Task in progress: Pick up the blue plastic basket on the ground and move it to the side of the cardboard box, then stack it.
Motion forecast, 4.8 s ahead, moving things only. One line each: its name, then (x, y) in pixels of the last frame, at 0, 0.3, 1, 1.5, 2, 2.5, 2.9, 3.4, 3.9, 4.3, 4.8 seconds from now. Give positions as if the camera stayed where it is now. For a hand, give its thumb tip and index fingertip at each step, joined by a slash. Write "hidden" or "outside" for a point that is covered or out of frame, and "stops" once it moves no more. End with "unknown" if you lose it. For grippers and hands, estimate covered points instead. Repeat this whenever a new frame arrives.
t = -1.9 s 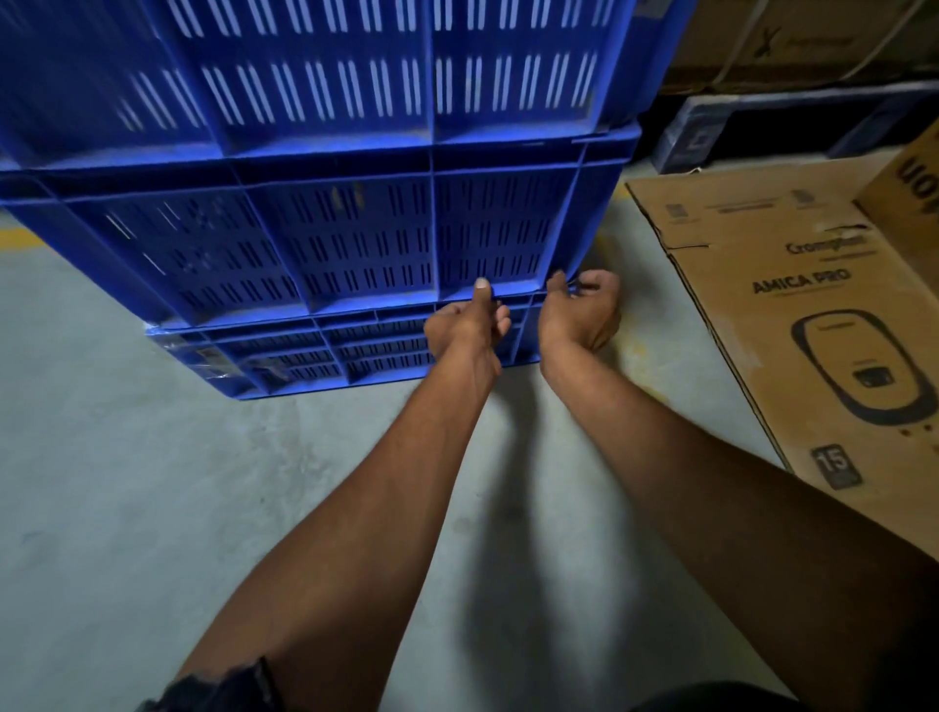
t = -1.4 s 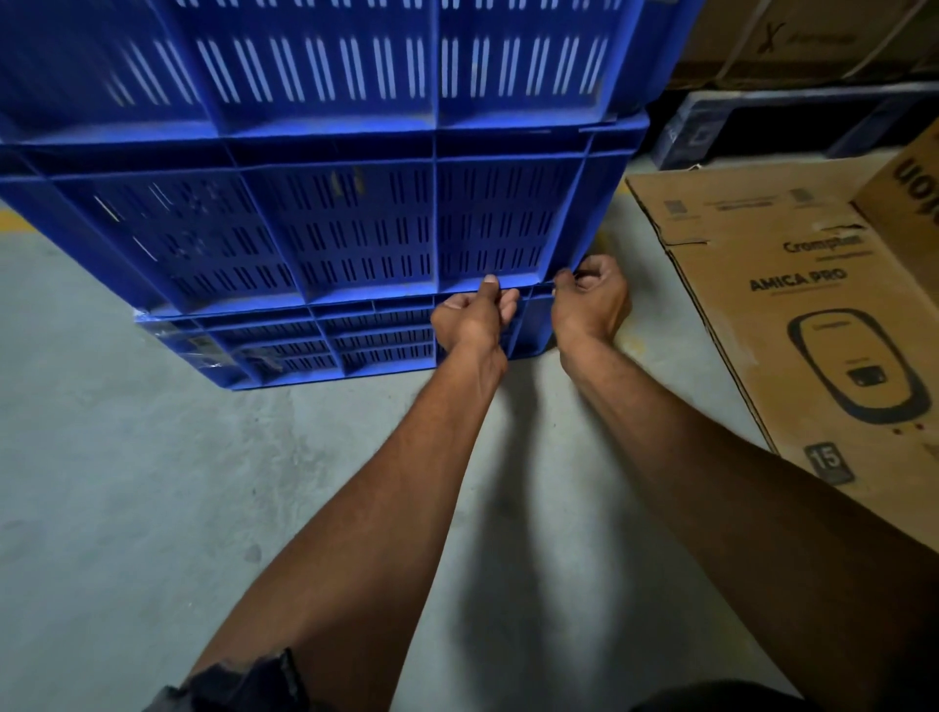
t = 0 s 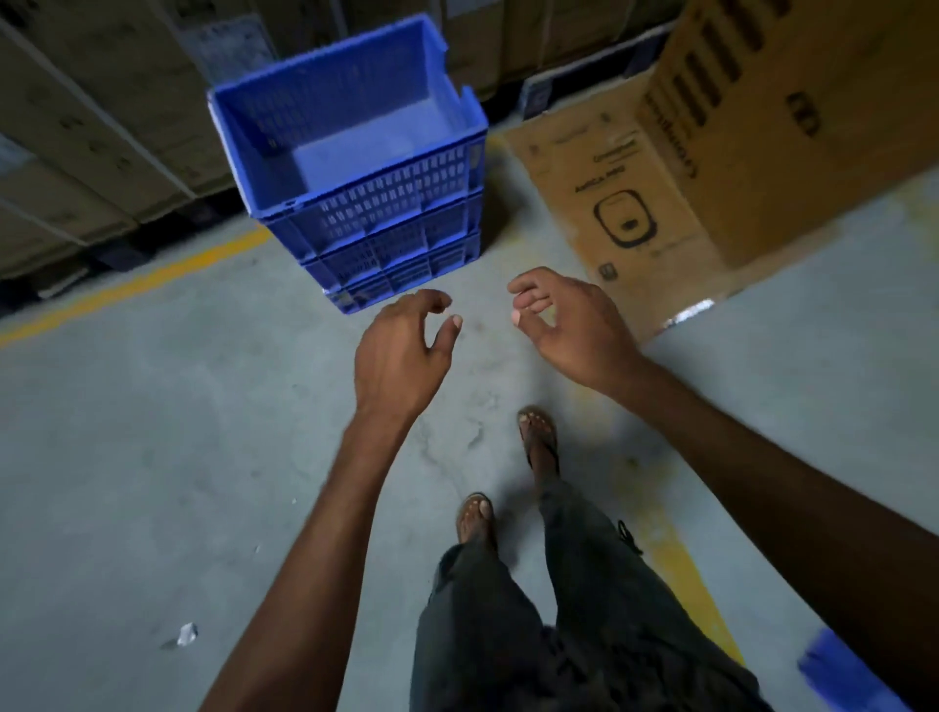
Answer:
blue plastic basket: (854, 678) (854, 678) (854, 678) (854, 678) (854, 678) (896, 676) outside outside (894, 437) (744, 189) (573, 249)
left hand: (456, 313)/(447, 297) (666, 431)/(657, 374) outside outside outside outside outside outside outside (891, 565)/outside (721, 293)/(671, 297)
right hand: (516, 314)/(515, 289) (728, 461)/(754, 406) outside outside outside outside outside outside outside outside (802, 241)/(747, 222)

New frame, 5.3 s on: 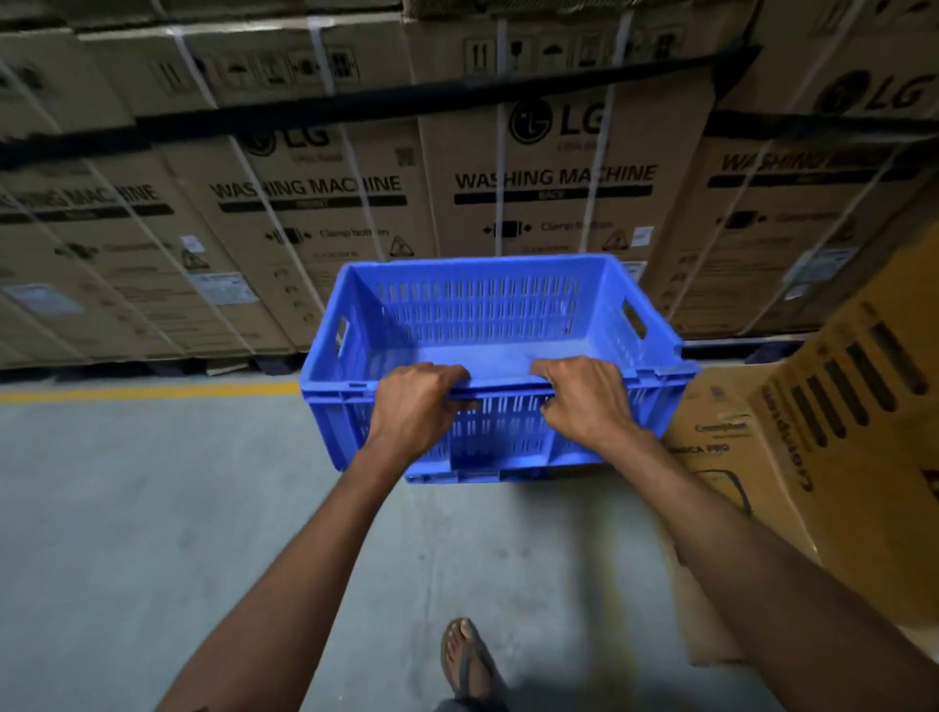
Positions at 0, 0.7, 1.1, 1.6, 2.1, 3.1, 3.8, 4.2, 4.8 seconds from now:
blue plastic basket: (496, 364) (460, 319) (460, 331) (469, 342) (473, 329) (483, 329) (487, 320) (486, 325) (461, 308)
left hand: (469, 403)/(451, 385) (449, 364)/(434, 357) (442, 372)/(435, 353) (437, 405)/(429, 401) (444, 405)/(437, 404) (364, 409)/(356, 400) (359, 405)/(363, 402) (430, 417)/(424, 411) (475, 403)/(479, 397)
right hand: (554, 401)/(534, 376) (507, 363)/(492, 350) (499, 375)/(494, 352) (506, 398)/(517, 395) (511, 408)/(517, 400) (435, 417)/(435, 408) (419, 404)/(410, 401) (472, 417)/(473, 412) (542, 403)/(540, 395)

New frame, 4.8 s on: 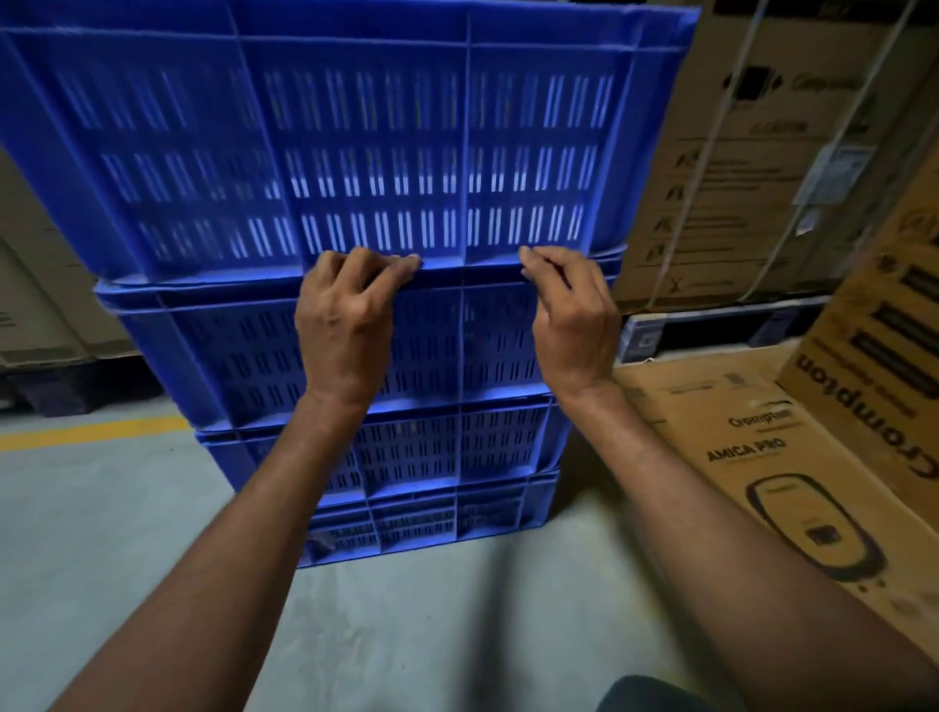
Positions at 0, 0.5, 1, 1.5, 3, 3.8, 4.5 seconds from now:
blue plastic basket: (359, 139) (367, 133) (388, 171) (388, 171) (439, 162) (398, 138) (385, 113)
left hand: (389, 263)/(399, 257) (404, 278)/(398, 253) (398, 432)/(397, 384) (384, 372)/(389, 334) (75, 47)/(118, 16) (111, 21)/(121, 59) (106, 17)/(110, 69)
right hand: (541, 264)/(535, 248) (529, 279)/(535, 256) (484, 416)/(484, 381) (448, 387)/(454, 361) (259, 236)/(295, 188) (401, 56)/(442, 104) (377, 8)/(427, 75)

